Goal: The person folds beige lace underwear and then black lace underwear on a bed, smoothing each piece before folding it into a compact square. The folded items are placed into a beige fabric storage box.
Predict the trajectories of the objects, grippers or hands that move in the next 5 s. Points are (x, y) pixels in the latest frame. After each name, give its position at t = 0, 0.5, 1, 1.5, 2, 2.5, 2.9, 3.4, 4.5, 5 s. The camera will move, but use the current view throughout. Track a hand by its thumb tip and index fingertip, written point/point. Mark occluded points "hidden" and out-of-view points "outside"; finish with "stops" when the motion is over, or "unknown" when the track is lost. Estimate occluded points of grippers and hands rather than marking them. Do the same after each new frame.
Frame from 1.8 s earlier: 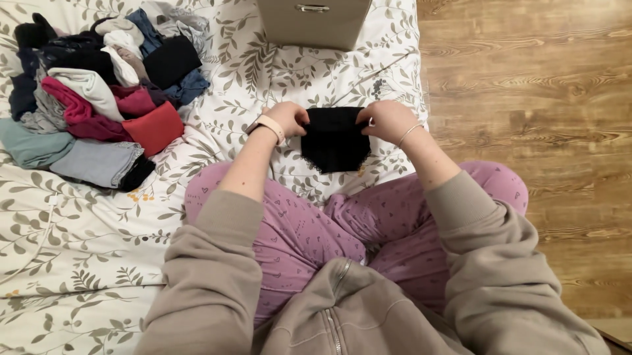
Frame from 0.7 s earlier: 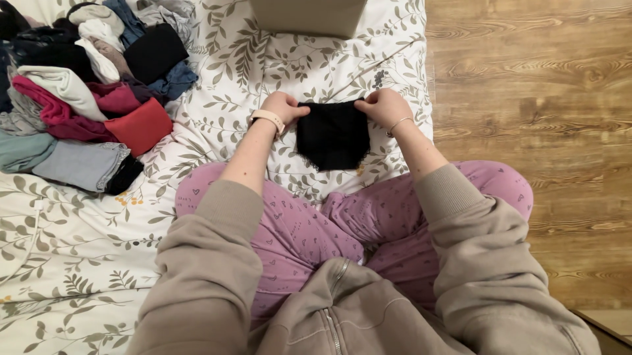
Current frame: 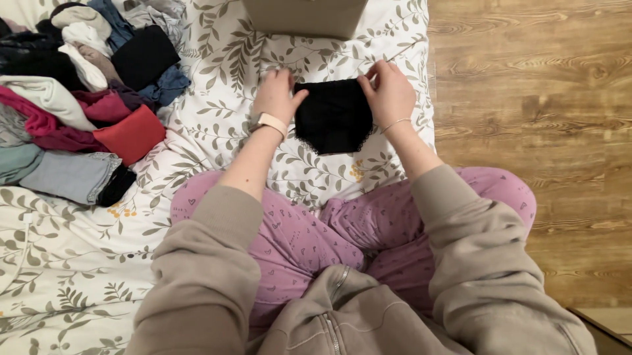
left hand: (309, 92)/(293, 85) (321, 104)/(327, 70) (328, 120)/(316, 82) (316, 127)/(295, 90) (340, 104)/(332, 68) (323, 121)/(328, 86) (315, 123)/(302, 89) (305, 113)/(301, 99) (306, 96)/(295, 100) (316, 101)/(295, 106)
right hand: (360, 76)/(369, 82) (332, 100)/(327, 92) (327, 116)/(326, 82) (338, 123)/(365, 82) (340, 103)/(339, 74) (328, 118)/(328, 85) (337, 122)/(359, 78) (329, 191)/(339, 182) (353, 91)/(362, 96) (354, 93)/(364, 101)

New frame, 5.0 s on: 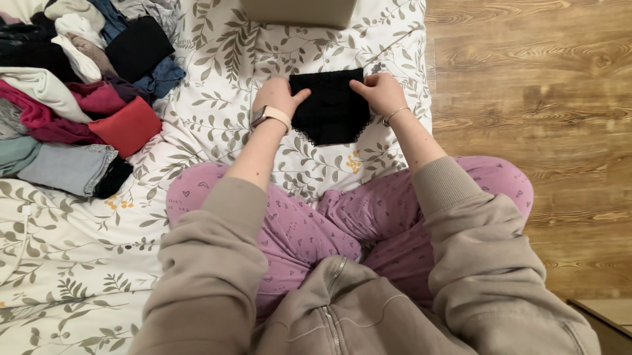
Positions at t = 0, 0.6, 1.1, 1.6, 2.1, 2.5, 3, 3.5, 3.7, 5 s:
left hand: (312, 94)/(291, 99) (303, 83)/(293, 88) (296, 69)/(293, 78) (296, 71)/(292, 79) (329, 96)/(332, 59) (331, 109)/(322, 75) (318, 106)/(296, 74) (324, 109)/(323, 83) (330, 117)/(331, 99) (329, 113)/(330, 99)
right hand: (351, 85)/(361, 93) (353, 82)/(361, 91) (358, 68)/(359, 75) (357, 66)/(362, 75) (330, 92)/(327, 68) (328, 107)/(327, 71) (338, 112)/(369, 72) (327, 200)/(318, 164) (327, 198)/(324, 155) (323, 184)/(324, 144)

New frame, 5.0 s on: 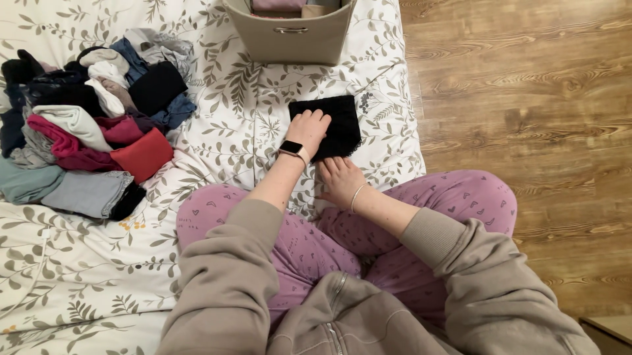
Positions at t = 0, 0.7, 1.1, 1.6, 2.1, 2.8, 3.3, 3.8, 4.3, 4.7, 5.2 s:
black lace underwear: (330, 127) (331, 127) (333, 127) (332, 127) (333, 127) (335, 125) (335, 125) (333, 121) (331, 123) (331, 117) (330, 115)
left hand: (324, 134)/(324, 122) (325, 130)/(324, 123) (324, 132)/(325, 125) (321, 129)/(325, 125) (329, 138)/(327, 125) (322, 135)/(325, 131) (322, 135)/(327, 127) (323, 128)/(325, 121) (322, 118)/(326, 112) stops
right hand: (321, 199)/(320, 162) (325, 202)/(321, 164) (326, 201)/(321, 164) (325, 201)/(321, 164) (325, 201)/(321, 164) (324, 200)/(321, 164) (325, 201)/(321, 163) (325, 196)/(319, 156) (326, 196)/(320, 160) (323, 187)/(315, 147) (318, 167)/(315, 133)

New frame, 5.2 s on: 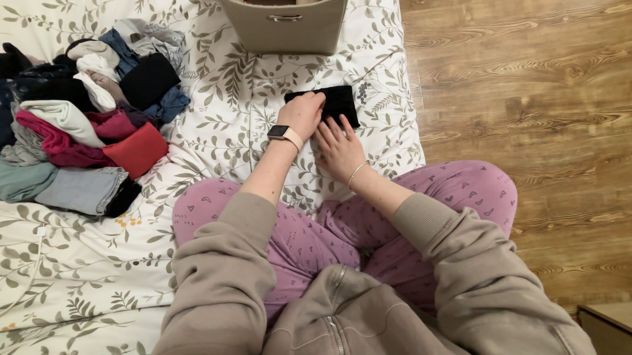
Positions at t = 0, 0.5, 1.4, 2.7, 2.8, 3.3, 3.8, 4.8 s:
left hand: (319, 111)/(320, 104) (319, 112)/(321, 107) (322, 107)/(323, 101) (327, 118)/(328, 111) (327, 115)/(327, 108) (322, 111)/(322, 104) (339, 149)/(336, 133) (348, 142)/(338, 110)
right hand: (317, 160)/(313, 126) (316, 157)/(316, 124) (317, 150)/(316, 118) (309, 144)/(309, 115) (312, 143)/(312, 114) (337, 102)/(341, 90) (334, 106)/(336, 102) (349, 107)/(356, 95)

